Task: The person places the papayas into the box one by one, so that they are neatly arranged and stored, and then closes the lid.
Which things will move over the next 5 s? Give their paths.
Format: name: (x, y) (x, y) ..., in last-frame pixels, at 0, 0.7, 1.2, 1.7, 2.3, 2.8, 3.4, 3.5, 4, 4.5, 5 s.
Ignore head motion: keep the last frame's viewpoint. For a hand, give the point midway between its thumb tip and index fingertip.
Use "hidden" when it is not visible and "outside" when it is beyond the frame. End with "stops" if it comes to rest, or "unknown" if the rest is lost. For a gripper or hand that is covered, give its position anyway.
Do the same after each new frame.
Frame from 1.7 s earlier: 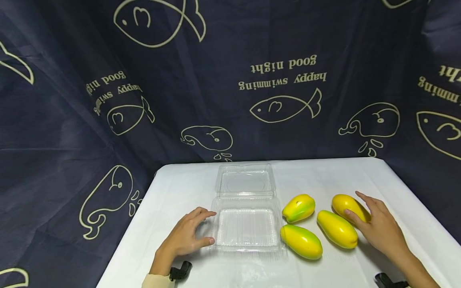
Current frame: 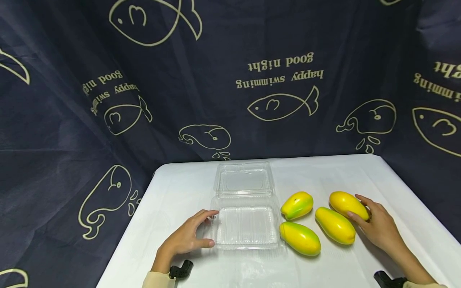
yellow papaya: (349, 206) (347, 205) (350, 199) (334, 190) (302, 191) (268, 191) (242, 206) (239, 210) (232, 223) (231, 227) (231, 230)
right hand: (354, 205) (352, 204) (357, 197) (343, 189) (309, 190) (272, 190) (245, 206) (243, 210) (234, 223) (233, 227) (233, 230)

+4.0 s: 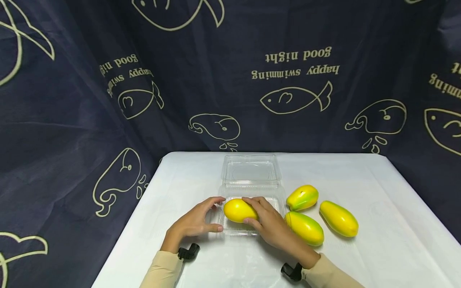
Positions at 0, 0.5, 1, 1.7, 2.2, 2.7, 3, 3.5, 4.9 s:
right hand: (243, 211) (241, 215) (241, 218) (242, 218) (247, 211) (269, 194) (280, 190) (302, 185) (339, 200)

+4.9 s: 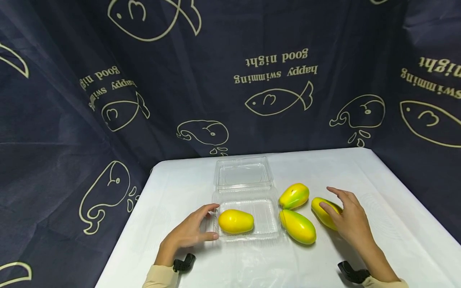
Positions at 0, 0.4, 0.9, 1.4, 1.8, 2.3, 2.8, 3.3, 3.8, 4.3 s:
long yellow papaya: (328, 214) (328, 214) (327, 212) (326, 211) (327, 212) (328, 208) (326, 200) (316, 190) (302, 182) (280, 177)
right hand: (326, 196) (328, 205) (324, 209) (324, 209) (325, 211) (327, 207) (326, 199) (317, 189) (304, 182) (280, 179)

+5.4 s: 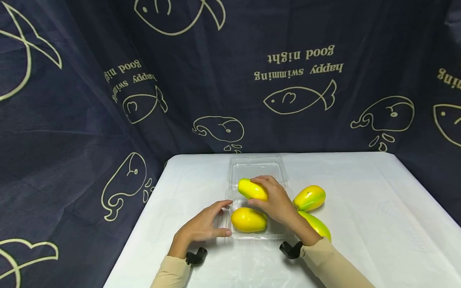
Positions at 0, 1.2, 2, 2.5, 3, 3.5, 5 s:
long yellow papaya: (254, 190) (245, 200) (246, 201) stops
right hand: (250, 192) (243, 201) (245, 201) (244, 201) (245, 200) (247, 196) (290, 216)

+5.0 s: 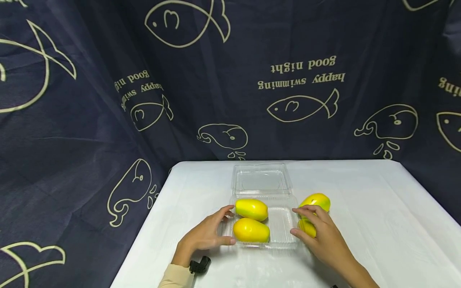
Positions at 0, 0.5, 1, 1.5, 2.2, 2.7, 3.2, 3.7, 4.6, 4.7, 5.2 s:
long yellow-green papaya: (309, 229) (309, 229) (315, 236) (317, 235) (324, 235) (328, 234) (316, 222) (301, 215) (283, 220) (281, 222) (278, 226)
right hand: (293, 223) (309, 234) (306, 240) (312, 241) (321, 241) (326, 238) (316, 227) (300, 219) (282, 223) (280, 225) (278, 228)

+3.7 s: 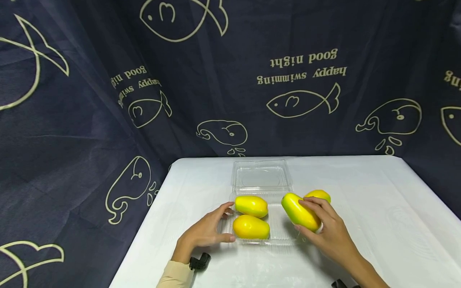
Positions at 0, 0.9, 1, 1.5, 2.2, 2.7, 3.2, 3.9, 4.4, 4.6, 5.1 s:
long yellow-green papaya: (300, 213) (282, 218) (280, 219) stops
right hand: (300, 217) (281, 221) (280, 222) (277, 226) (280, 226) (279, 225) (282, 218) (295, 205) (309, 201) (312, 200) (315, 202)

